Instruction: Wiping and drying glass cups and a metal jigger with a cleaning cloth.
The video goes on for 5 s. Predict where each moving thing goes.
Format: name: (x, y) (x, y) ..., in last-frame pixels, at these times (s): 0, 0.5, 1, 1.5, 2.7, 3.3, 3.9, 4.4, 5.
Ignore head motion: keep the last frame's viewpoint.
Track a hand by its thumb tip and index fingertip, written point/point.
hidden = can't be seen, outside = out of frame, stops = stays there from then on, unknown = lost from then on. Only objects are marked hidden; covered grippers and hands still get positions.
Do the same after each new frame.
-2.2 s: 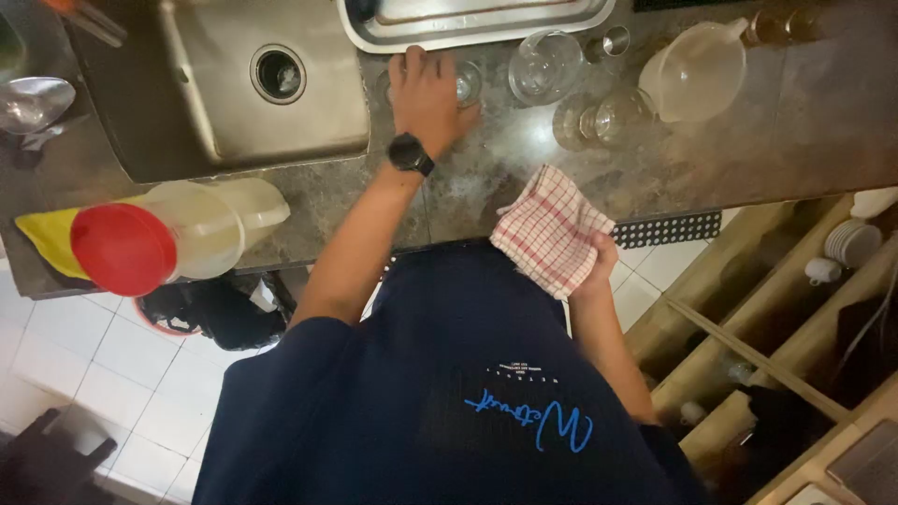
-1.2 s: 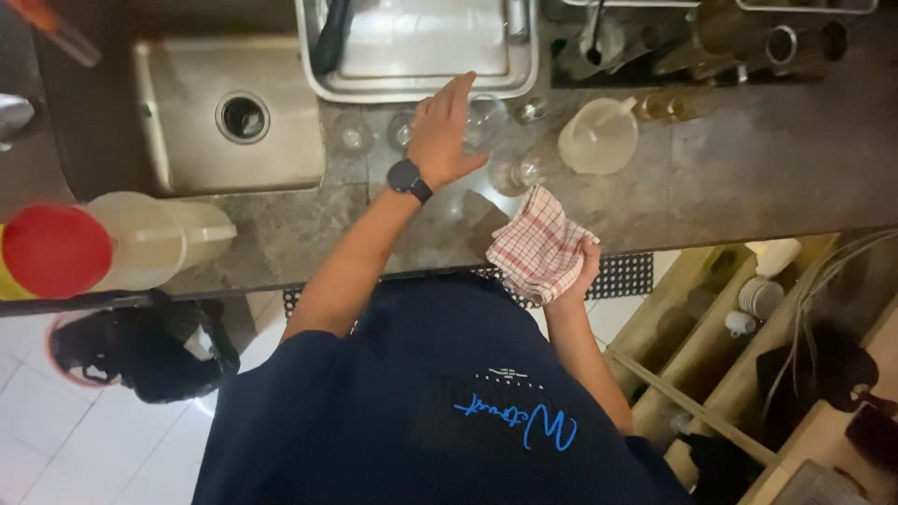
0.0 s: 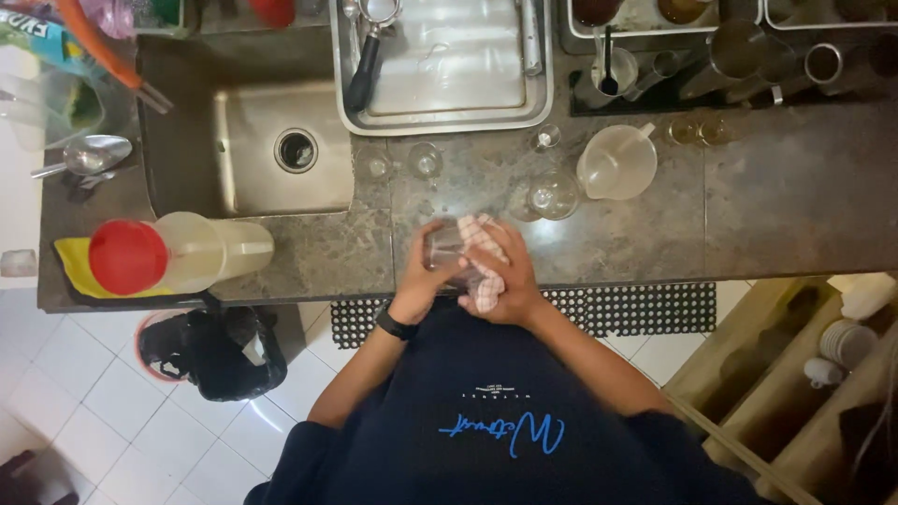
red and white checkered cloth: (484, 261) (474, 249) (474, 242) (475, 241) (479, 245) (495, 228) (492, 232) (495, 232) (502, 241)
round clear glass tumbler: (452, 248) (452, 247) (448, 239) (441, 236) (448, 225) (459, 219) (460, 221) (458, 226) (457, 236)
left hand: (464, 257)/(438, 219) (466, 254)/(448, 213) (455, 238)/(443, 213) (440, 225)/(423, 202) (468, 232)/(433, 199) (455, 222)/(441, 198) (477, 234)/(447, 199) (481, 246)/(445, 188) (479, 257)/(449, 215)
right hand: (455, 303)/(464, 249) (456, 288)/(476, 226) (461, 260)/(456, 214) (473, 242)/(467, 199) (482, 227)/(471, 216) (484, 231)/(497, 197) (478, 242)/(481, 213) (492, 226)/(487, 213) (522, 233)/(507, 221)

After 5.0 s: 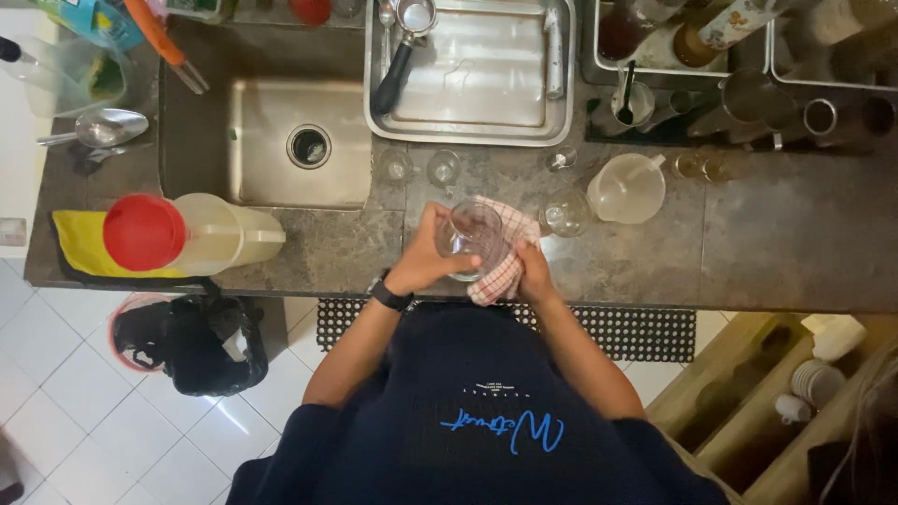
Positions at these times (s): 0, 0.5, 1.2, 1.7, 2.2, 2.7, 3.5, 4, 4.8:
red and white checkered cloth: (507, 251) (503, 245) (513, 267) (494, 253) (508, 252) (500, 253) (499, 256) (516, 243) (535, 261)
left hand: (489, 262)/(461, 219) (476, 237)/(455, 210) (503, 287)/(467, 202) (489, 252)/(460, 215) (502, 277)/(462, 205) (484, 260)/(460, 212) (479, 240)/(462, 207) (461, 217)/(475, 219) (497, 257)/(482, 217)
right hand: (527, 244)/(513, 232) (528, 228)/(499, 222) (533, 209)/(492, 213) (495, 225)/(490, 225) (534, 219)/(497, 214) (499, 241)/(492, 233) (521, 236)/(495, 235) (496, 255)/(489, 226) (525, 257)/(519, 216)

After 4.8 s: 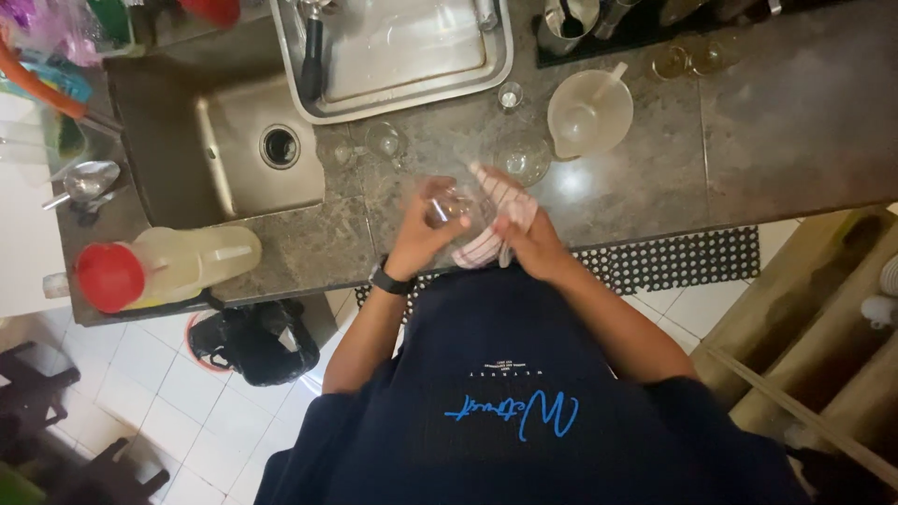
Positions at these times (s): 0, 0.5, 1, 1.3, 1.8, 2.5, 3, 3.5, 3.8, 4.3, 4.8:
red and white checkered cloth: (501, 220) (500, 217) (462, 231) (472, 228) (422, 240) (423, 265) (454, 261) (459, 261) (472, 260) (494, 248) (458, 263)
round clear glass tumbler: (460, 209) (466, 207) (437, 218) (413, 226) (394, 224) (358, 226) (374, 239) (372, 231) (370, 238) (358, 241) (353, 243)
left hand: (470, 220)/(451, 180) (481, 226)/(460, 191) (463, 234)/(428, 190) (424, 241)/(406, 201) (403, 247)/(378, 197) (381, 260)/(340, 191) (402, 277)/(364, 200) (402, 264)/(358, 196) (398, 266)/(359, 207) (387, 272)/(344, 213) (386, 272)/(337, 215)
right hand: (487, 220)/(477, 174) (484, 257)/(492, 170) (462, 206)/(439, 173) (456, 243)/(469, 232) (397, 250)/(416, 246) (415, 217)/(406, 218) (440, 223)/(426, 209) (454, 225)/(441, 208) (471, 209)/(457, 203) (489, 219)/(486, 212) (456, 240)/(436, 230)

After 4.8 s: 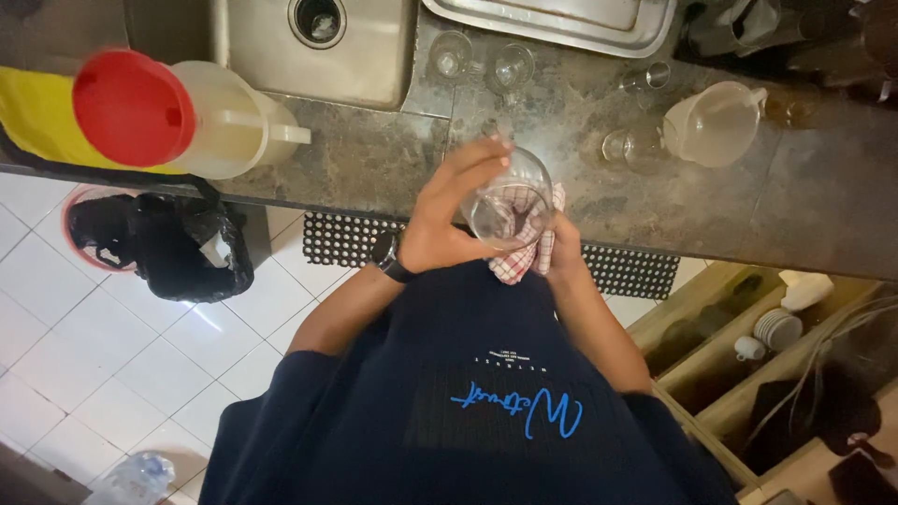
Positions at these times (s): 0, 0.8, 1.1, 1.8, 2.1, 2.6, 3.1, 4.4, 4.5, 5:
red and white checkered cloth: (526, 241) (533, 230) (539, 224) (535, 237) (547, 209) (540, 213) (542, 217) (590, 221) (595, 218) (599, 214)
round clear glass tumbler: (507, 198) (500, 183) (501, 176) (500, 187) (478, 163) (485, 173) (493, 173) (547, 185) (550, 185) (561, 186)
left hand: (527, 242)/(508, 160) (528, 223)/(500, 149) (529, 217)/(495, 136) (530, 230)/(485, 141) (469, 165)/(459, 132) (488, 196)/(461, 138) (503, 194)/(479, 138) (552, 212)/(537, 150) (560, 215)/(544, 150) (576, 217)/(549, 151)
right hand: (535, 218)/(509, 199) (548, 202)/(525, 187) (556, 207)/(537, 187) (547, 232)/(528, 187) (542, 230)/(566, 202) (513, 219)/(511, 174) (511, 216)/(536, 158) (573, 227)/(595, 164) (580, 218)/(597, 159) (585, 215)/(584, 154)

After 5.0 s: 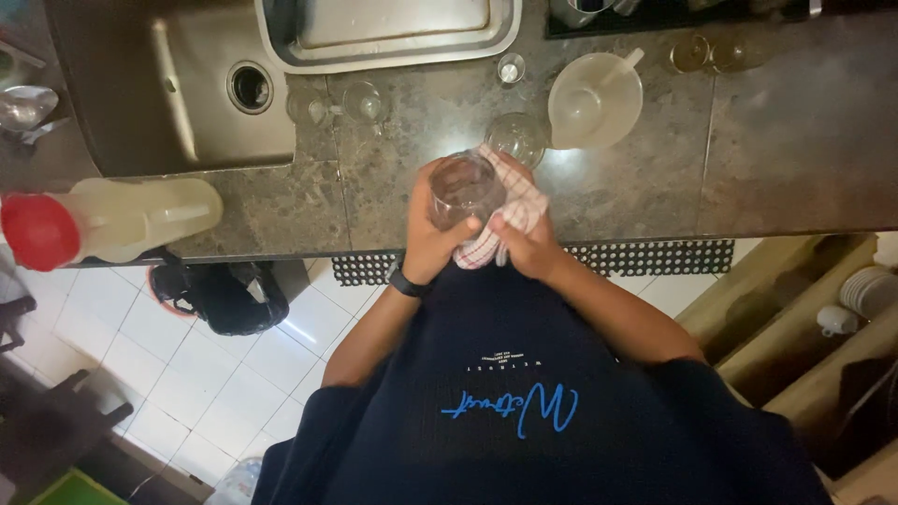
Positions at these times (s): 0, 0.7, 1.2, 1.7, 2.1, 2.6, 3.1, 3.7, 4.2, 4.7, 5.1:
red and white checkered cloth: (508, 213) (499, 211) (506, 234) (519, 218) (520, 214) (506, 234) (514, 211) (530, 231) (526, 227) (517, 214) (501, 227)
round clear glass tumbler: (466, 192) (459, 193) (470, 204) (487, 186) (474, 194) (469, 203) (471, 191) (505, 212) (495, 223) (469, 202) (461, 211)
left hand: (482, 222)/(452, 159) (465, 200)/(442, 154) (455, 231)/(448, 163) (489, 209)/(465, 144) (503, 223)/(460, 161) (490, 242)/(454, 166) (496, 216)/(463, 161) (518, 247)/(481, 170) (465, 186)/(507, 187) (493, 248)/(450, 150) (459, 193)/(463, 195)
right hand: (482, 219)/(485, 153) (464, 243)/(487, 163) (513, 198)/(497, 194) (521, 196)/(513, 186) (485, 230)/(509, 161) (520, 188)/(493, 191) (490, 209)/(503, 154) (575, 194)/(527, 172) (473, 248)/(514, 202) (506, 189)/(504, 155) (466, 262)/(476, 207)

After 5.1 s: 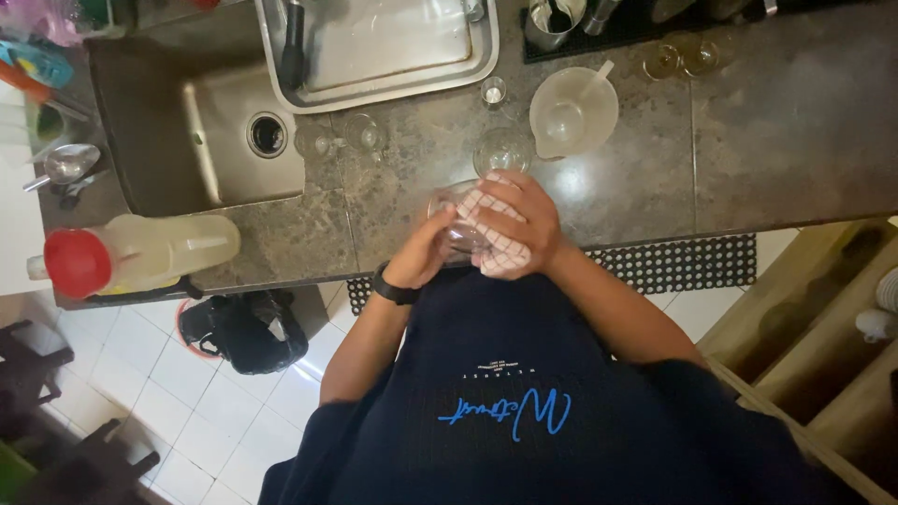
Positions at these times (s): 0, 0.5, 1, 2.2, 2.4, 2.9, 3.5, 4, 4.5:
red and white checkered cloth: (495, 229) (496, 223) (503, 218) (514, 216) (521, 225) (517, 231) (517, 235) (532, 242) (526, 232)
round clear glass tumbler: (462, 220) (464, 214) (465, 212) (472, 206) (492, 222) (487, 224) (482, 223) (491, 238) (484, 223)
left hand: (458, 203)/(463, 206) (459, 177)/(454, 175) (476, 208)/(459, 185) (486, 234)/(475, 177) (497, 254)/(507, 203) (487, 254)/(504, 211) (491, 253)/(502, 205) (504, 266)/(511, 222) (503, 253)/(496, 198)
right hand: (466, 264)/(470, 212) (463, 253)/(470, 208) (471, 219)/(478, 200) (508, 195)/(513, 179) (524, 177)/(507, 175) (508, 188)/(503, 192) (519, 195)/(502, 198) (538, 202)/(512, 197) (504, 221)/(512, 192)

